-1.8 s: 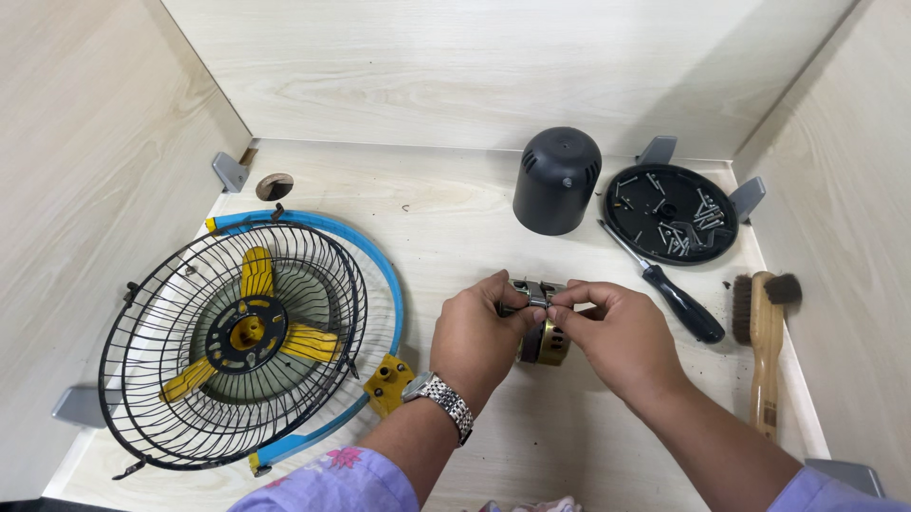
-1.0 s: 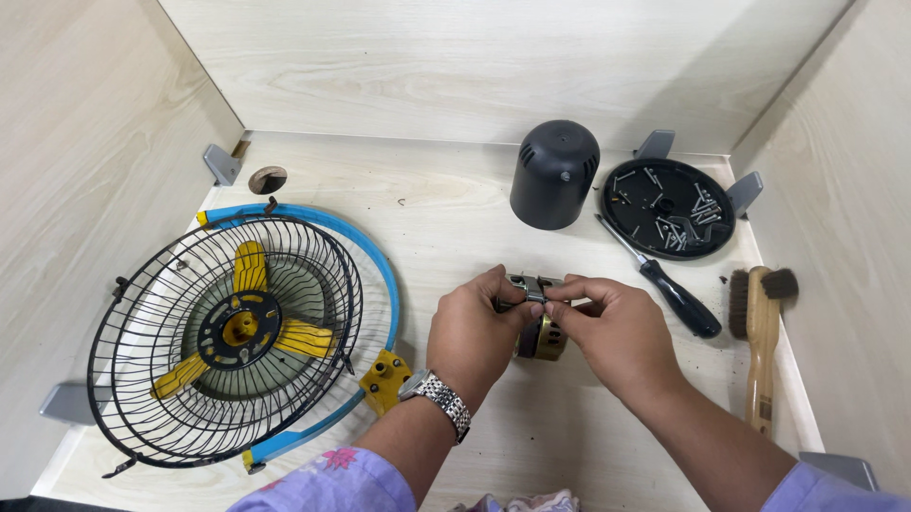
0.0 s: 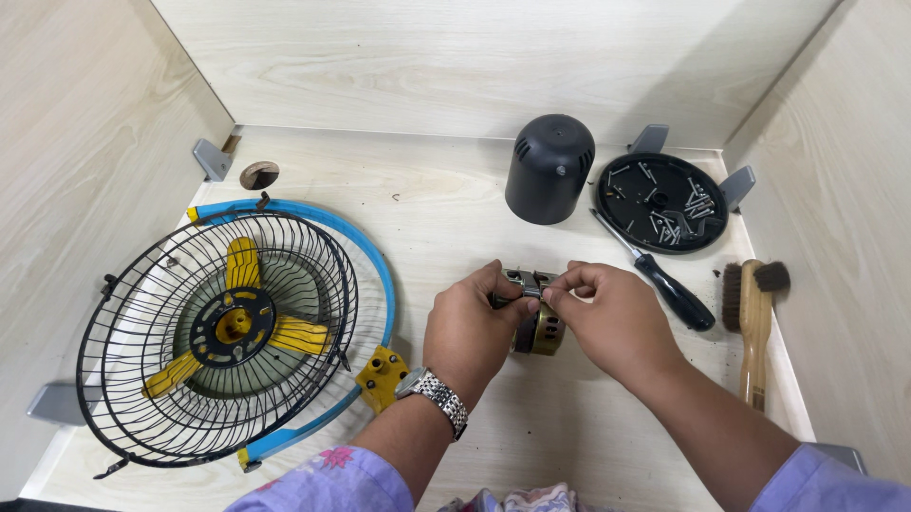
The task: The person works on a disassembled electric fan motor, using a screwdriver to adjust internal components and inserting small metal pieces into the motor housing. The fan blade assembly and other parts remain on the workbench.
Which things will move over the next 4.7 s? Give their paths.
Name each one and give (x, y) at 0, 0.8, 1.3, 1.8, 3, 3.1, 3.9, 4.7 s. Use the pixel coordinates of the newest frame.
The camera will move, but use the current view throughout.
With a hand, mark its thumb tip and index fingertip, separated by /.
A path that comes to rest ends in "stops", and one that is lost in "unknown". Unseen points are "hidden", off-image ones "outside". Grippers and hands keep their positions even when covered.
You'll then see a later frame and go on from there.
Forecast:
left hand: (535, 302)/(516, 292) (532, 303)/(512, 286) (534, 301)/(513, 284) (534, 303)/(512, 282) (534, 302)/(505, 269) (533, 303)/(506, 273) (531, 305)/(512, 301) (530, 307)/(513, 304)

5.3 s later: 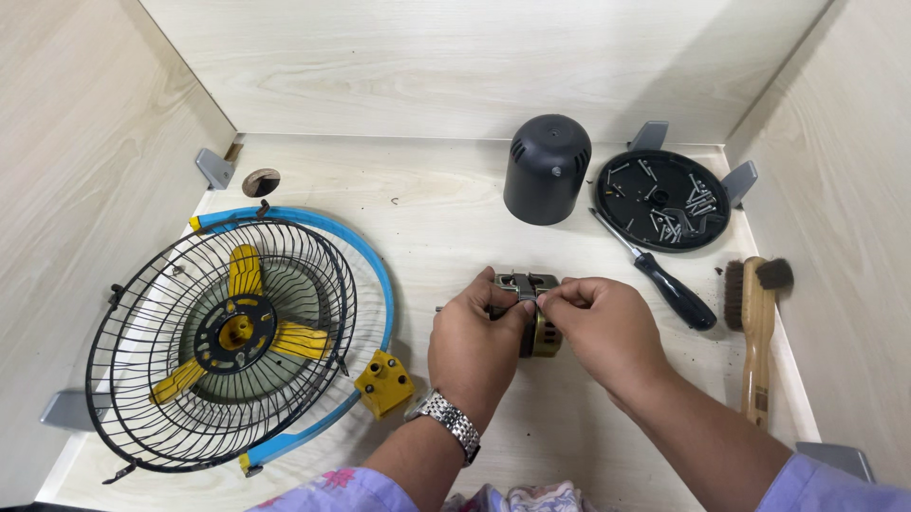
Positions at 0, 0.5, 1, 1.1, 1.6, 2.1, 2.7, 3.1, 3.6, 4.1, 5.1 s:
brass-colored fan motor: (531, 316) (533, 316) (524, 315) (523, 316) (524, 316) (521, 313) (523, 317) (516, 314) stops
small metal fastener: (535, 297) (537, 301) (529, 298) (528, 299) (531, 299) (529, 296) (530, 301) (521, 295) (511, 292) (514, 293) (521, 289)
left hand: (527, 306)/(513, 309) (545, 309)/(505, 313) (528, 306)/(502, 319) (527, 299)/(498, 312) (537, 311)/(500, 314) (532, 309)/(496, 314) (530, 313)/(499, 313) (523, 309)/(491, 311) (514, 306)/(483, 310) (516, 306)/(485, 308) (520, 310)/(492, 310)
right hand: (544, 299)/(543, 309) (546, 297)/(542, 309) (541, 309)/(543, 303) (540, 310)/(539, 300) (540, 305)/(543, 300) (537, 306)/(540, 301) (540, 308)/(543, 316) (535, 301)/(527, 307) (524, 303)/(519, 289) (529, 298)/(522, 287) (527, 295)/(534, 301)

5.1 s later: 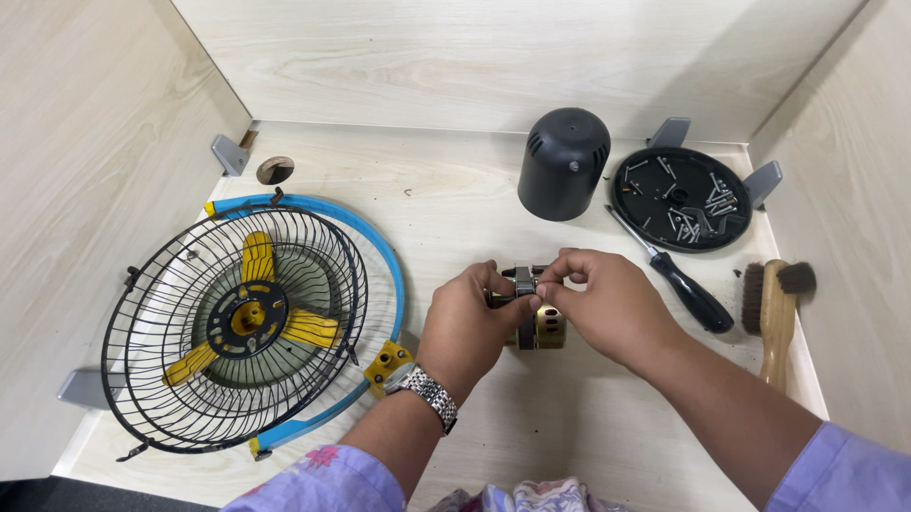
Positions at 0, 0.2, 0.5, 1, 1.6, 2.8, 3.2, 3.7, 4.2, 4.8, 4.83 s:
right hand: (543, 289)/(549, 295) (547, 293)/(548, 286) (548, 293)/(551, 286) (551, 294)/(550, 287) (543, 294)/(550, 291) (539, 287)/(542, 288) (538, 283)/(541, 284) (535, 287)/(535, 283) (536, 286)/(535, 281) (543, 294)/(545, 286) (544, 294)/(545, 287)

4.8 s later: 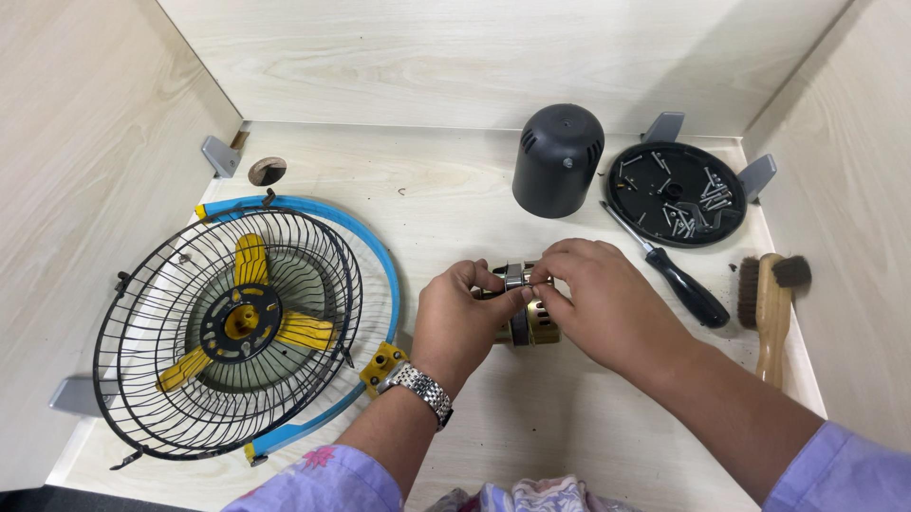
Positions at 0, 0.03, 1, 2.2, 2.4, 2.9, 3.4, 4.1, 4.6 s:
brass-colored fan motor: (521, 304) (522, 305) (528, 310) (528, 313) (532, 313) (539, 308) stops
small metal fastener: (528, 282) (529, 282) (534, 286) (541, 291) (544, 292) (547, 284) (552, 285) (572, 279) (548, 260)
left hand: (531, 294)/(498, 296) (531, 295)/(498, 296) (537, 304)/(505, 302) (541, 306)/(514, 307) (543, 308)/(514, 308) (549, 309)/(513, 299) (527, 296)/(523, 290) (503, 266)/(493, 272) (540, 270)/(520, 280)
right hand: (538, 290)/(539, 282) (538, 291)/(540, 283) (542, 289)/(550, 288) (551, 301)/(556, 300) (552, 298)/(556, 295) (551, 287)/(553, 293) (562, 299)/(564, 286) (570, 282)/(574, 283) (569, 273)/(562, 265)

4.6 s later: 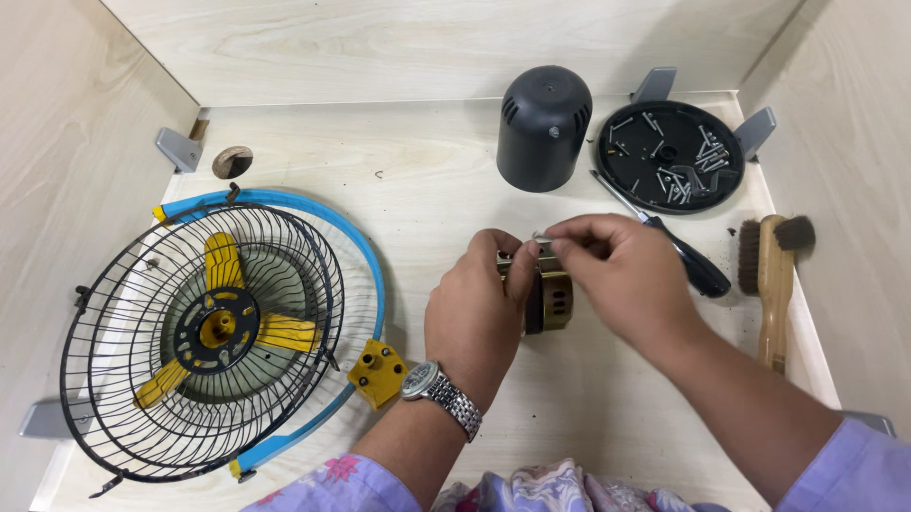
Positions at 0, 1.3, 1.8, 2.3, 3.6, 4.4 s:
small metal fastener: hidden hidden (669, 131) (529, 244) (502, 252) (507, 254)
left hand: (531, 249)/(511, 261) (551, 300)/(490, 264) (551, 305)/(492, 272) (544, 291)/(520, 269) (547, 287)/(491, 252) (547, 286)/(491, 253)
right hand: (563, 249)/(555, 240) (672, 173)/(667, 172) (668, 134)/(666, 138) (537, 244)/(525, 241) (507, 252)/(515, 252) (516, 252)/(523, 253)

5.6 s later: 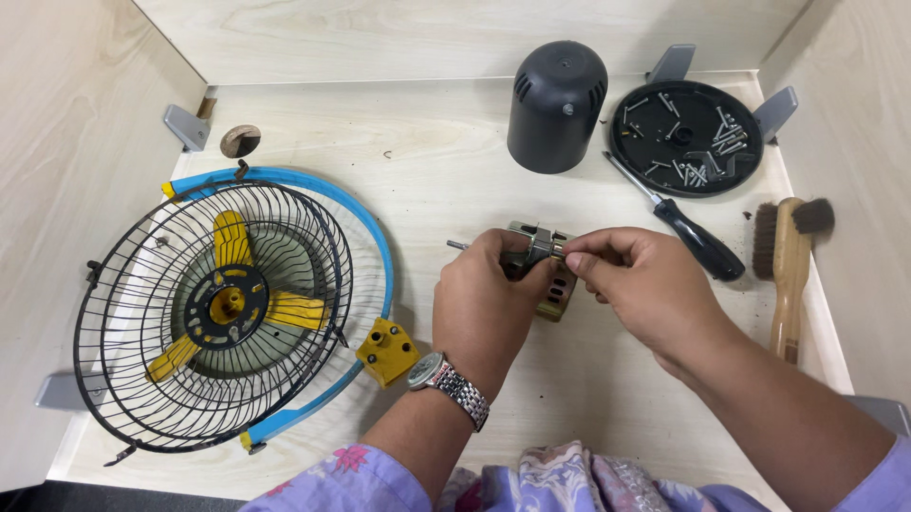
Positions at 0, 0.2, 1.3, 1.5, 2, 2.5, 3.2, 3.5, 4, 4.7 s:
small metal fastener: (559, 250) (561, 254) (555, 252) (553, 255) (564, 252) (554, 255) (557, 257) (553, 256) (541, 260) (538, 246)
left hand: (552, 260)/(523, 249) (554, 261)/(525, 250) (549, 271)/(519, 262) (549, 272)/(516, 264) (565, 272)/(524, 273) (559, 267)/(524, 278) (558, 268)/(516, 271) (554, 270)/(513, 268) (541, 276)/(509, 270) (533, 271)/(501, 268)
right hand: (569, 261)/(562, 258) (570, 261)/(578, 263) (563, 256)/(566, 251) (564, 263)/(567, 253) (578, 259)/(579, 254) (565, 256)/(566, 263) (567, 258)/(566, 269) (563, 270)/(569, 266) (546, 266)/(556, 262) (546, 243)/(556, 246)

